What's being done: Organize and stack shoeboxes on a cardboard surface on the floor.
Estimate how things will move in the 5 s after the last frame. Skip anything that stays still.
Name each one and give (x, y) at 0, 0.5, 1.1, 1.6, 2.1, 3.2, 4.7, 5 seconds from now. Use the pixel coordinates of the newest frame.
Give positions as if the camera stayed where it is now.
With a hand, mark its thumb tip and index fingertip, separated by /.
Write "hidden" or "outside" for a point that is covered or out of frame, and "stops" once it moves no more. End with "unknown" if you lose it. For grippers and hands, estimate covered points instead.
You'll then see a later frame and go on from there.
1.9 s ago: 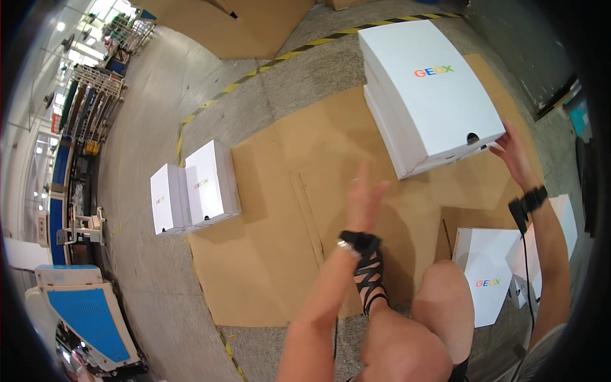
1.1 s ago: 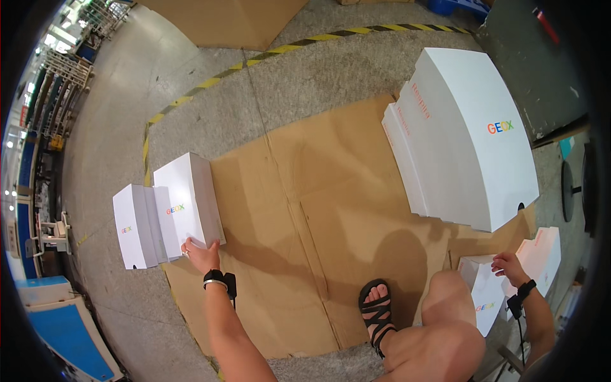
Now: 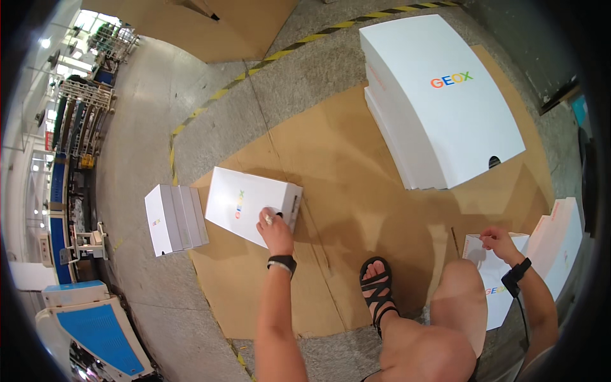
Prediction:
white GEOX shoebox: (251, 205) (401, 305) hidden (481, 99) (472, 95) stops
white GEOX shoebox: (495, 282) (495, 282) (495, 282) (495, 282) (495, 282) (495, 282) (534, 225) (552, 236)
left hand: (285, 226)/(277, 217) (372, 339)/(358, 326) (508, 201)/(505, 100) (409, 130)/(402, 124) (402, 128)/(399, 124) (402, 204)/(384, 188) (505, 195)/(500, 204) (532, 212)/(525, 202)
right hand: (485, 238)/(482, 237) (442, 255)/(416, 255) unknown

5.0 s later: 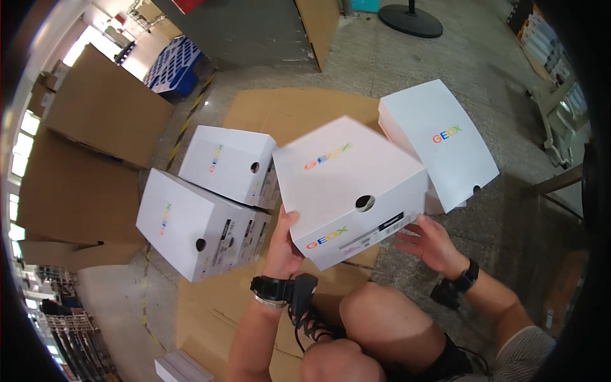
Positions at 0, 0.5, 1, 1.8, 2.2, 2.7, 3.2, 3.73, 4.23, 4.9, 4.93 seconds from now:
white GEOX shoebox: (348, 189) (251, 23) (264, 113) (261, 121) stops
white GEOX shoebox: (441, 140) (441, 140) (441, 140) (441, 140) (441, 140) (438, 141) (409, 108) (362, 83) (267, 52) (248, 105) (248, 105)
left hand: (290, 212)/(300, 198) (234, 113)/(183, 78) (192, 258)/(172, 231) (194, 260)/(171, 227) (189, 253)/(169, 223) (187, 252)/(168, 227) (186, 253)/(165, 227) (181, 264)/(158, 236) (198, 259)/(170, 234) stops
right hand: (416, 216)/(403, 212) (343, 33)/(317, 39) (289, 123)/(298, 128) (348, 119)/(349, 114) (488, 188)/(489, 185) (463, 187)/(458, 189) (451, 116)/(444, 126) (408, 85)/(398, 100) (316, 67)/(315, 78) (302, 106)/(308, 116) (308, 109)/(315, 119)

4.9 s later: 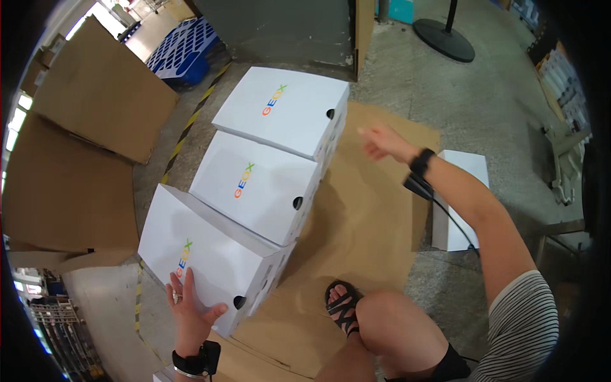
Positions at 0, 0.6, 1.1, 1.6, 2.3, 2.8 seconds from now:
white GEOX shoebox: (460, 198) (460, 198) (472, 201) (474, 224) (479, 229) outside
left hand: (231, 308)/(187, 273) (220, 300)/(182, 265) unknown
right hand: (362, 131)/(366, 142) (469, 255)/(468, 246) (461, 249)/(464, 246) (473, 211)/(477, 219) (499, 216)/(503, 218) unknown

